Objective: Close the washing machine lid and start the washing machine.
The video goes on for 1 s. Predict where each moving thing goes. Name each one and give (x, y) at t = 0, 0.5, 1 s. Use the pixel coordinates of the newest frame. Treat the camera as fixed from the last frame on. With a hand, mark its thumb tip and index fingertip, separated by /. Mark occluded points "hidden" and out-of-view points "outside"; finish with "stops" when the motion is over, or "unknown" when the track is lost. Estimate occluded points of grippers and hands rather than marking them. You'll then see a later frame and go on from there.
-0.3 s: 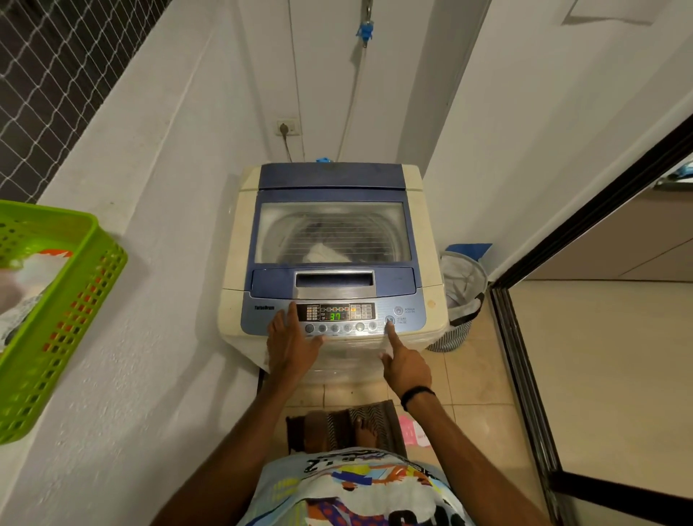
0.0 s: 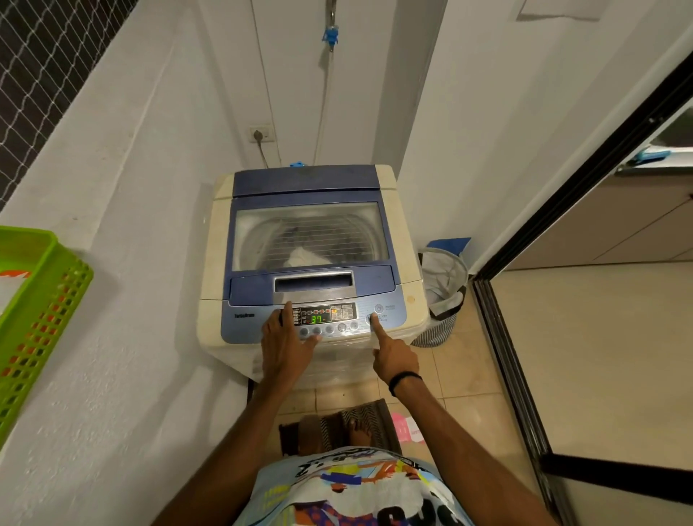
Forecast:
left hand: (321, 333)/(287, 303) (324, 337)/(294, 302) (310, 346)/(282, 306)

